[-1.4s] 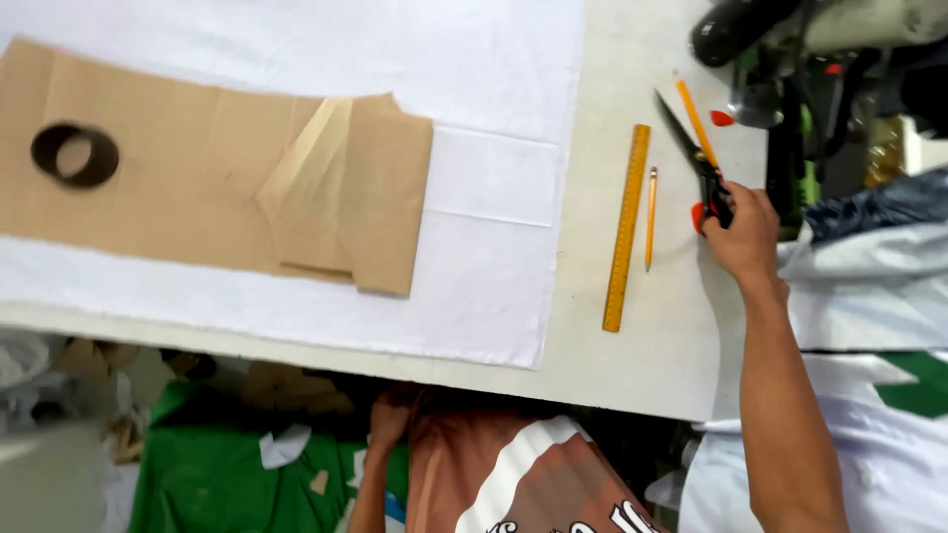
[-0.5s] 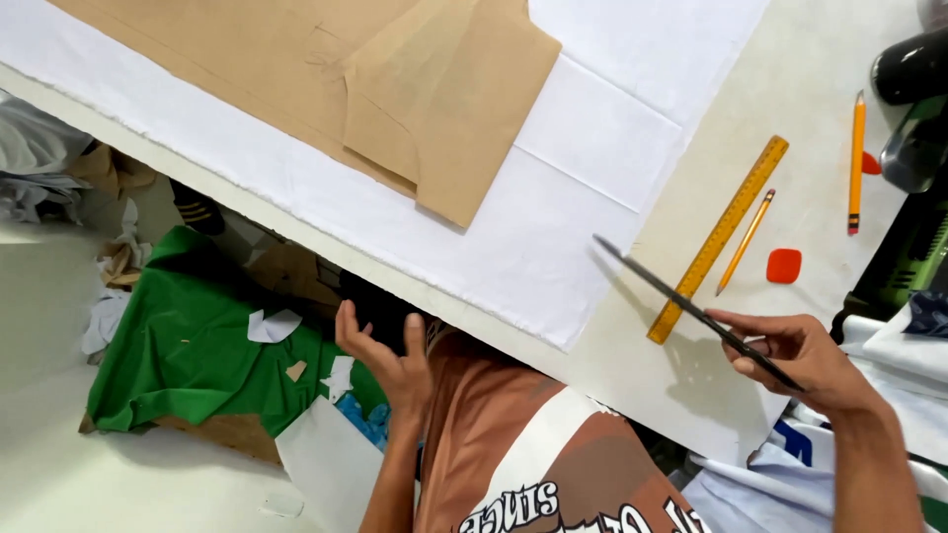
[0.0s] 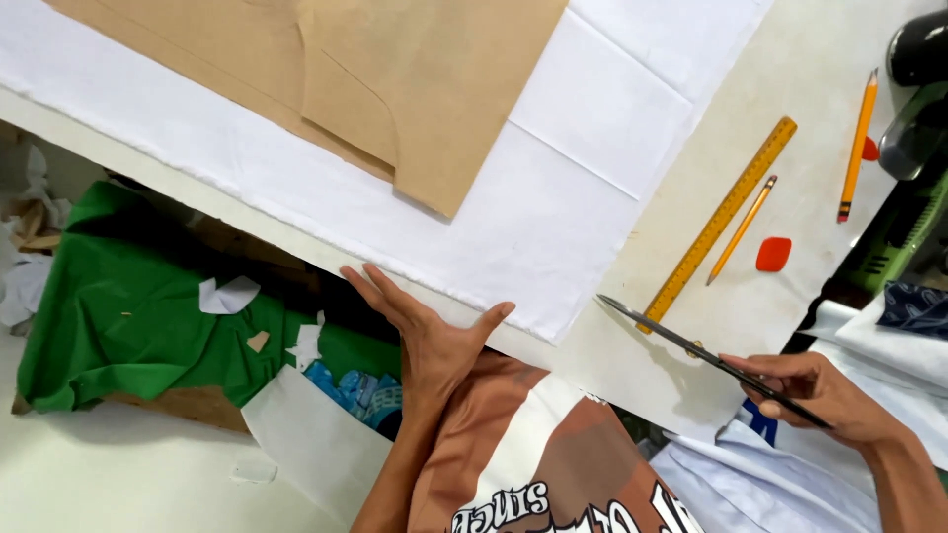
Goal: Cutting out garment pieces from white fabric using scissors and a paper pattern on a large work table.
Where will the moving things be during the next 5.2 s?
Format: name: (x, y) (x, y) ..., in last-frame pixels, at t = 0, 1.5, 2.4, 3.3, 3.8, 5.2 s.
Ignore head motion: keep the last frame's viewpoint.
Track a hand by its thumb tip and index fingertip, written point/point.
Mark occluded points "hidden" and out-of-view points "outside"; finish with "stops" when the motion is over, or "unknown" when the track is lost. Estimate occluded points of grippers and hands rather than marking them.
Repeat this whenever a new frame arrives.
black tailor's scissors: (708, 357) (671, 342) (655, 331) (639, 325) (640, 320) (618, 313)
left hand: (511, 310)/(365, 266) (525, 317)/(392, 248) stops
right hand: (750, 402)/(719, 361) (714, 392)/(684, 348) (700, 380)/(668, 336) (681, 372)/(651, 327) (680, 368)/(650, 321) (651, 352)/(623, 316)

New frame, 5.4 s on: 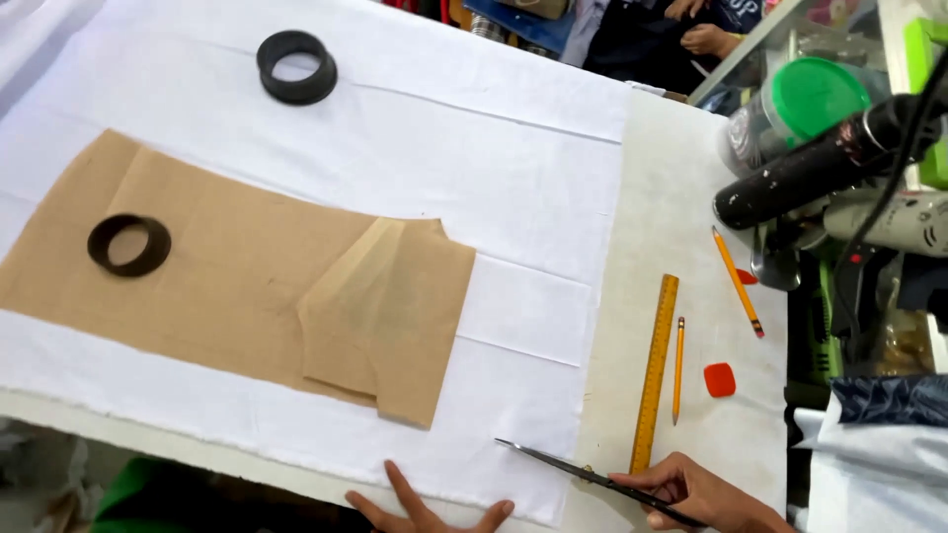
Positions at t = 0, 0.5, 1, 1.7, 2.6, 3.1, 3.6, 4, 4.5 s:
right hand: (638, 514)/(604, 488) (637, 516)/(601, 484) (637, 516)/(603, 489) (639, 517)/(601, 489) (664, 507)/(624, 470) (667, 516)/(626, 473) (668, 520)/(630, 480) (664, 521)/(626, 477) (663, 522)/(624, 476)

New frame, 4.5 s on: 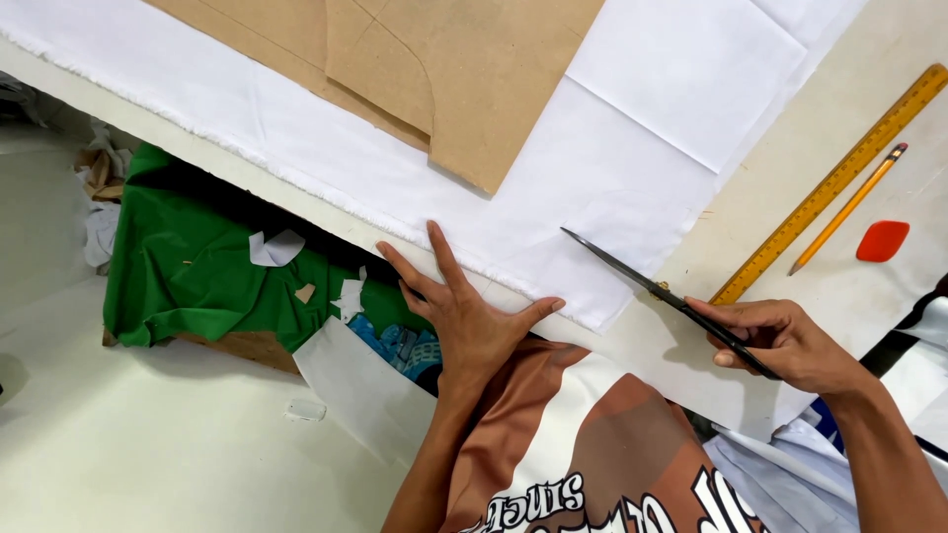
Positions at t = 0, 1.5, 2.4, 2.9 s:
black tailor's scissors: (670, 299) (678, 308) (553, 361) (492, 342)
left hand: (566, 302)/(424, 224) (568, 316)/(418, 238) (489, 263)/(495, 223) (463, 226)/(479, 199)
right hand: (716, 360)/(689, 304) (723, 370)/(696, 315) (543, 430)/(562, 375) (454, 402)/(494, 360)

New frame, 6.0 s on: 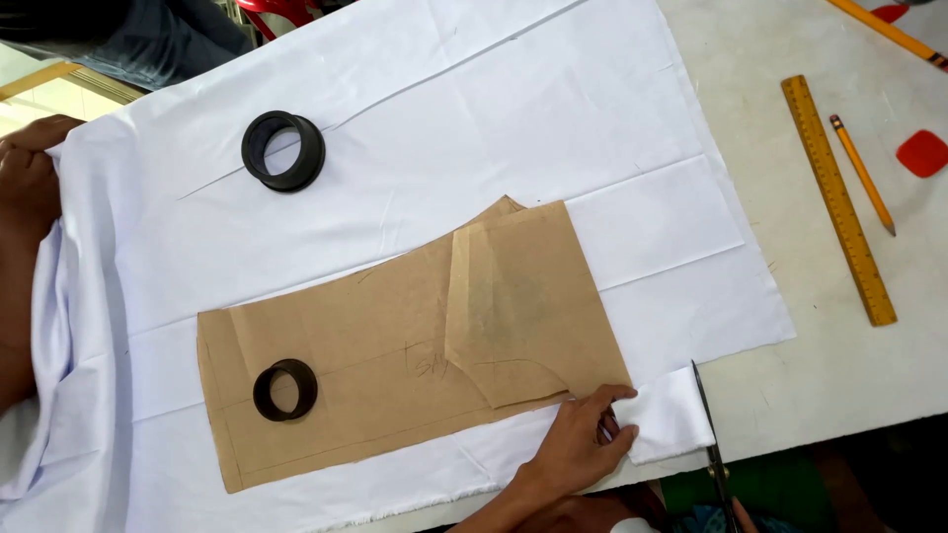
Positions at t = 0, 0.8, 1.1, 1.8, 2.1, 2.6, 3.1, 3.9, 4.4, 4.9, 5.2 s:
black tailor's scissors: (717, 463) (718, 483) (717, 478) (710, 477) (707, 476) (699, 465) (698, 460) (698, 448) (695, 439) (682, 433) (687, 430)
left hand: (632, 430)/(633, 398) (646, 424)/(640, 394) (648, 424)/(643, 395) (650, 425)/(644, 394) (651, 425)/(644, 396) (650, 425)/(644, 397) stops
right hand: (785, 532)/(792, 474) outside/(726, 500) outside/(727, 498) outside/(725, 501) outside/(717, 498) outside/(707, 484) (689, 530)/(706, 479) (687, 516)/(706, 467) (682, 506)/(701, 457) (664, 501)/(688, 459) (661, 496)/(693, 455)

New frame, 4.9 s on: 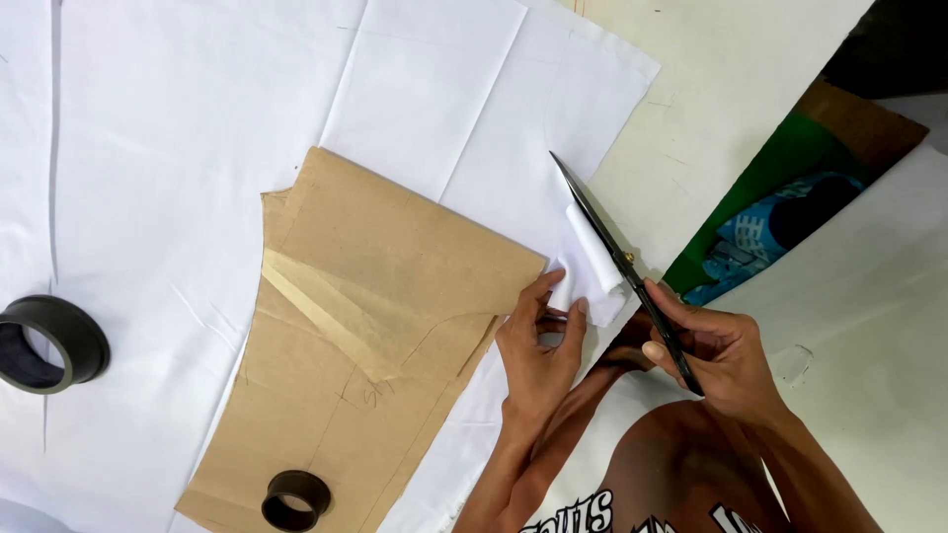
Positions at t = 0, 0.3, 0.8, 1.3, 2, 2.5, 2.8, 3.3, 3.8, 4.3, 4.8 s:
black tailor's scissors: (624, 268) (621, 270) (608, 266) (607, 266) (599, 261) (597, 261) (593, 257) (591, 258) (713, 285) (911, 146) outside
left hand: (582, 304)/(563, 276) (577, 302)/(559, 273) (581, 303)/(565, 271) (582, 306)/(567, 275) (583, 308)/(568, 276) (583, 310)/(568, 276) (582, 310)/(564, 275) (573, 309)/(562, 276) (610, 287)/(582, 251) (738, 311)/(749, 264) (783, 162)/(786, 143)
right hand: (646, 349)/(646, 286) (637, 352)/(641, 293) (621, 346)/(627, 281) (617, 342)/(621, 282) (607, 341)/(612, 279) (601, 343)/(612, 278) (602, 340)/(609, 275) (603, 340)/(609, 277) (729, 379)/(735, 302) (907, 256)/(930, 170) outside

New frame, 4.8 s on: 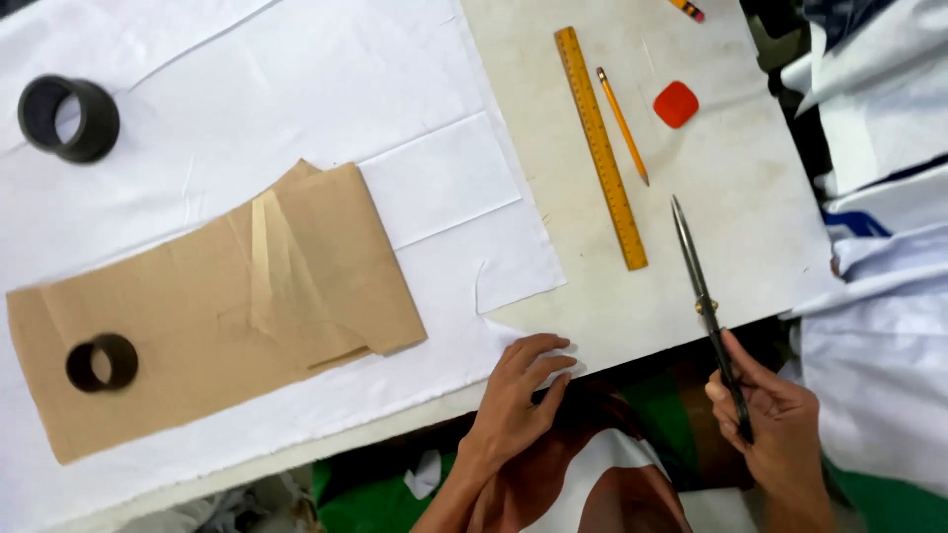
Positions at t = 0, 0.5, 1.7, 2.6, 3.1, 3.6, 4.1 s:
black tailor's scissors: (709, 315) (697, 268) hidden (621, 180) (621, 180) (619, 176) (621, 161)
left hand: (564, 372)/(570, 363) (569, 363)/(510, 359) (531, 361)/(521, 347) (293, 444)/(299, 457) (275, 475)/(278, 471) (276, 481)/(283, 485) (271, 479)/(279, 482)
right hand: (713, 394)/(730, 332) (708, 337)/(711, 278) unknown

